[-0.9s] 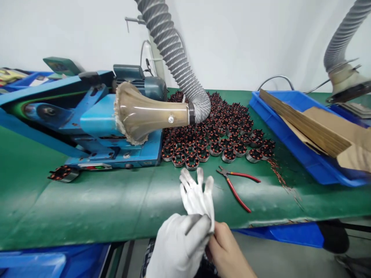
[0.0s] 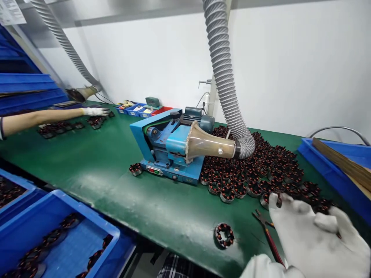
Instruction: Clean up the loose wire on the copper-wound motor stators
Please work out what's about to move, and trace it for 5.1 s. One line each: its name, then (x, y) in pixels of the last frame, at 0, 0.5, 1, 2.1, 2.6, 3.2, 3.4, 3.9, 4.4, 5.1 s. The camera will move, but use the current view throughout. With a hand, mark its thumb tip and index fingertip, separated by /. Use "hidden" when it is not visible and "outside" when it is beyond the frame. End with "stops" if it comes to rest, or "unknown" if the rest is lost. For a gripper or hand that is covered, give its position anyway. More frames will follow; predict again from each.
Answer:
copper-wound motor stator: (136, 169) (136, 169) (136, 169) (135, 171) (203, 221) (233, 239) (237, 233) (235, 240) (233, 239) (231, 236)

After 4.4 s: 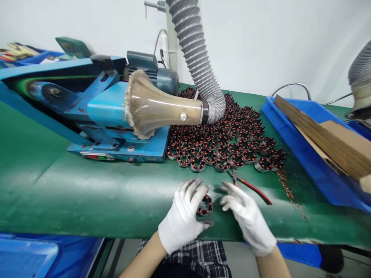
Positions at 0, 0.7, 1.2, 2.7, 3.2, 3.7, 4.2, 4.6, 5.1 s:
left hand: (211, 221)/(206, 188) (205, 211)/(206, 193) (203, 212)/(201, 193) (207, 210)/(212, 200) (208, 206)/(211, 206) (208, 205)/(211, 205) (207, 205)/(211, 204) (200, 214)/(203, 185) (209, 227)/(213, 219)
right hand: (227, 197)/(224, 183) (206, 217)/(197, 206) (216, 206)/(210, 206) (213, 205)/(208, 208) (236, 191)/(231, 197) (239, 199)/(236, 197) (221, 206)/(213, 205) (216, 204)/(208, 200) (217, 210)/(221, 225)

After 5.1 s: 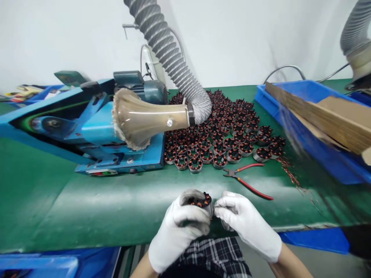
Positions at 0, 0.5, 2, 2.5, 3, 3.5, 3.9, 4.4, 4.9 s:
red-handled wire cutters: (243, 178) (243, 178) (243, 178) (243, 178) (243, 178) (243, 178) (239, 175) (243, 223) (229, 228)
copper-wound motor stator: (199, 205) (202, 216) (205, 232) (203, 226) (201, 219) (194, 207) (200, 206) stops
left hand: (207, 224)/(209, 216) (201, 222)/(205, 201) (214, 244)/(211, 209) (205, 228)/(207, 209) (201, 232)/(211, 222) (197, 216)/(199, 198) (203, 211)/(206, 198) (204, 202)/(205, 205) (204, 202)/(204, 207)
right hand: (214, 207)/(220, 221) (217, 207)/(221, 224) (227, 232)/(224, 238) (220, 216)/(229, 237) (214, 204)/(218, 215) (209, 205)/(202, 207) (242, 180)/(244, 165) (237, 226)/(236, 227) (224, 233)/(227, 241)

